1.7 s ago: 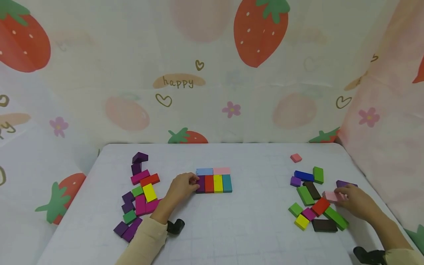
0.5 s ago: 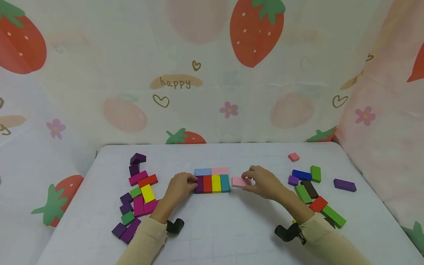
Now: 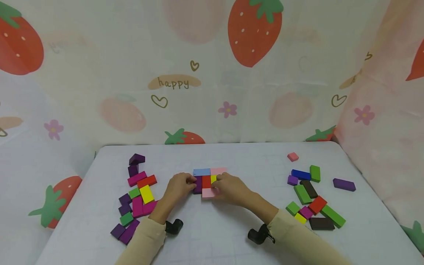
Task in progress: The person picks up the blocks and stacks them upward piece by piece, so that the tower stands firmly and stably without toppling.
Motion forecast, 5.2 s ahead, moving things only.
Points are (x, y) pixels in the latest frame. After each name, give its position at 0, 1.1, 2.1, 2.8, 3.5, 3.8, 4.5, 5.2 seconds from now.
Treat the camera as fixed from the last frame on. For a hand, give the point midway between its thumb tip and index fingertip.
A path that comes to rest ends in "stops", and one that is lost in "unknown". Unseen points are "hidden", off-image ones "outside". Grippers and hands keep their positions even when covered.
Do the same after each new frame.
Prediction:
pink rectangular block: (210, 193) (200, 198) stops
red rectangular block: (317, 205) (317, 205) hidden (317, 205) (318, 203) (318, 204) (322, 199) (280, 185)
right hand: (211, 190) (203, 194) (262, 182) (306, 197) (305, 200) (308, 200) (310, 197) (274, 184)

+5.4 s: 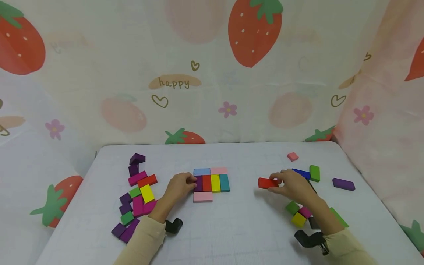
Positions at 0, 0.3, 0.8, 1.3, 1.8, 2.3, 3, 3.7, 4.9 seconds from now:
red rectangular block: (268, 183) (250, 185) (227, 195) (222, 196) stops
right hand: (263, 182) (247, 183) (226, 193) (222, 194) (222, 193) (229, 187) (284, 175) (297, 182) (301, 189)

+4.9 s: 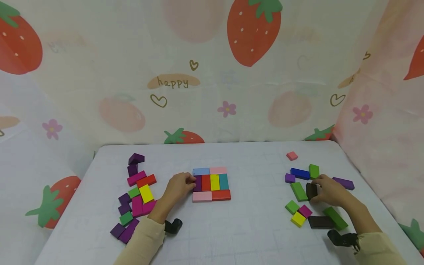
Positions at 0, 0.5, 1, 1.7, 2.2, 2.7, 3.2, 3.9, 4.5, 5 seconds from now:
dark brown rectangular block: (311, 191) (307, 185) (277, 175) (232, 172) (211, 179) (203, 182) stops
right hand: (301, 189) (295, 183) (269, 173) (227, 171) (207, 177) (200, 179) (200, 176) (246, 174) (289, 184) (291, 187)

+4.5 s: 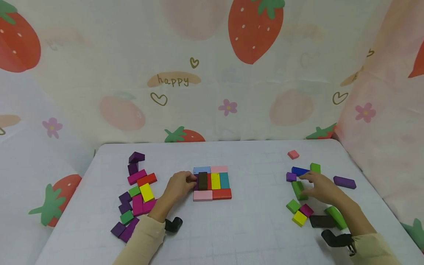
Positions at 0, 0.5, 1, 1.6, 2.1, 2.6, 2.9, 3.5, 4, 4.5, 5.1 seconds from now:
green rectangular block: (299, 190) (299, 190) (299, 190) (295, 185) (261, 177) (232, 176) (223, 180) (220, 180) stops
right hand: (290, 183) (292, 187) (290, 188) (285, 183) (255, 175) (227, 175) (218, 177) (215, 177) (225, 167) (277, 158) (295, 171)

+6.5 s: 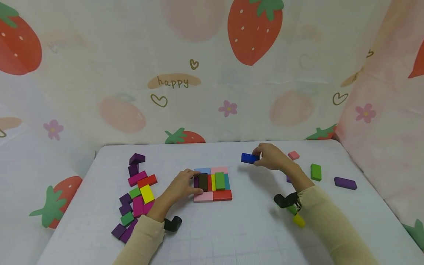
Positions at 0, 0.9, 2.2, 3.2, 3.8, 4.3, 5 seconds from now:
dark blue rectangular block: (250, 158) (213, 172) (211, 174) stops
right hand: (247, 158) (213, 170) (210, 173) (211, 173) (222, 162) (268, 154) (309, 171)

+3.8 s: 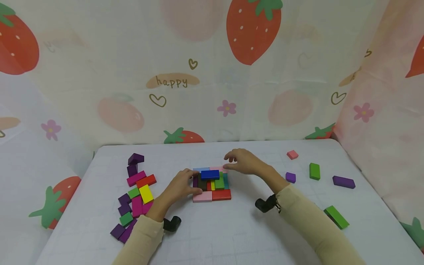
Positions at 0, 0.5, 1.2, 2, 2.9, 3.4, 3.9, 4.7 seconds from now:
green rectangular block: (315, 171) (315, 171) (314, 171) (313, 170) (270, 160) (238, 171) (215, 180) (211, 185)
right hand: (221, 162) (267, 154) (308, 170) (307, 173) (268, 160) (237, 169) (216, 179) (212, 182)

